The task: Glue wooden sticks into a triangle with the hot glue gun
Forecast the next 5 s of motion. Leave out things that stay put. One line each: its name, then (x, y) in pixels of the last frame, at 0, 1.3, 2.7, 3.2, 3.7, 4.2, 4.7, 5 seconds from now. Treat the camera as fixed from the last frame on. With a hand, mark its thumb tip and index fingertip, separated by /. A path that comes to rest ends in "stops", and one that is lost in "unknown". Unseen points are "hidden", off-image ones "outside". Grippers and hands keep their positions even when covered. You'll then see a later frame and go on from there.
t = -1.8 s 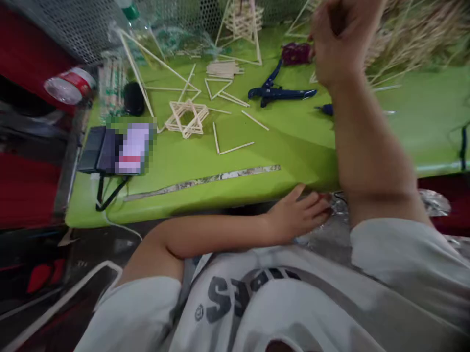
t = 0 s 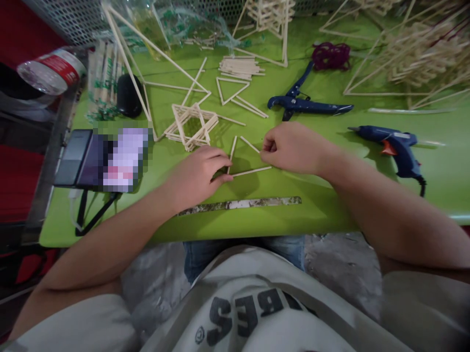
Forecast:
blue hot glue gun: (392, 142) (392, 142) (392, 142) (392, 142) (392, 142) (436, 124) (363, 95) (330, 130)
left hand: (230, 175)/(232, 168) (231, 171)/(232, 164) (232, 171)/(230, 163) (233, 171)/(229, 159) (212, 155)/(214, 166) (212, 152)/(210, 161) (182, 77)/(189, 107) (194, 109)/(199, 124)
right hand: (260, 154)/(264, 158) (277, 124)/(281, 135) (262, 149)/(268, 159) (278, 126)/(285, 139) unknown

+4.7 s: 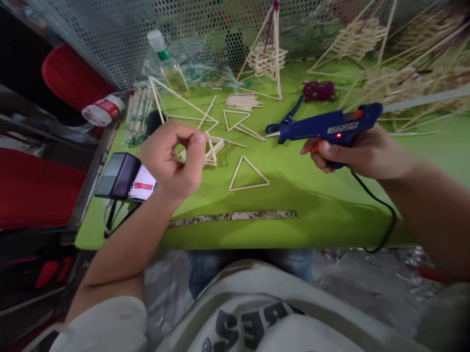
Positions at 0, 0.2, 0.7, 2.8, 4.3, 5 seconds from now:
blue hot glue gun: (335, 129) (314, 151) (311, 161) hidden (286, 153) (305, 154)
left hand: (198, 127)/(202, 141) (205, 141)/(208, 151) (235, 183)/(234, 165) (244, 188)/(229, 174) (245, 187)/(233, 176) (242, 187)/(232, 172)
right hand: (309, 150)/(308, 153) (299, 163)/(294, 171) (292, 180)/(296, 181) unknown

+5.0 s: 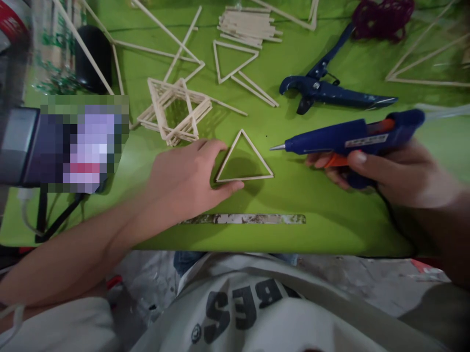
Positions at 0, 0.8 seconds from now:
blue hot glue gun: (355, 140) (366, 144)
right hand: (337, 156)/(319, 160) (350, 164)/(349, 173)

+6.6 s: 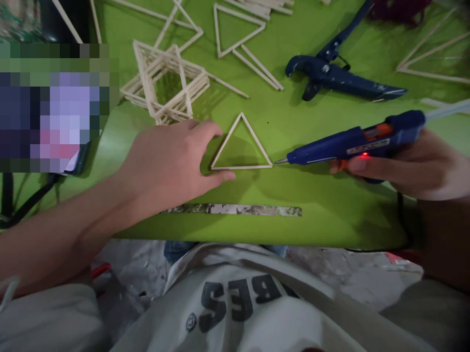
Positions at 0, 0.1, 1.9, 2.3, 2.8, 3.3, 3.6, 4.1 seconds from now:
blue hot glue gun: (360, 143) (360, 143) hidden (376, 62) (335, 86) (332, 90) (321, 91) hidden

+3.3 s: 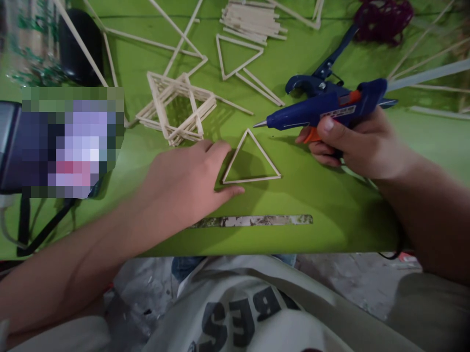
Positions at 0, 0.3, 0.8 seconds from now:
blue hot glue gun: (334, 110) (324, 109) hidden
right hand: (317, 125)/(306, 137) (303, 123)/(301, 138) unknown

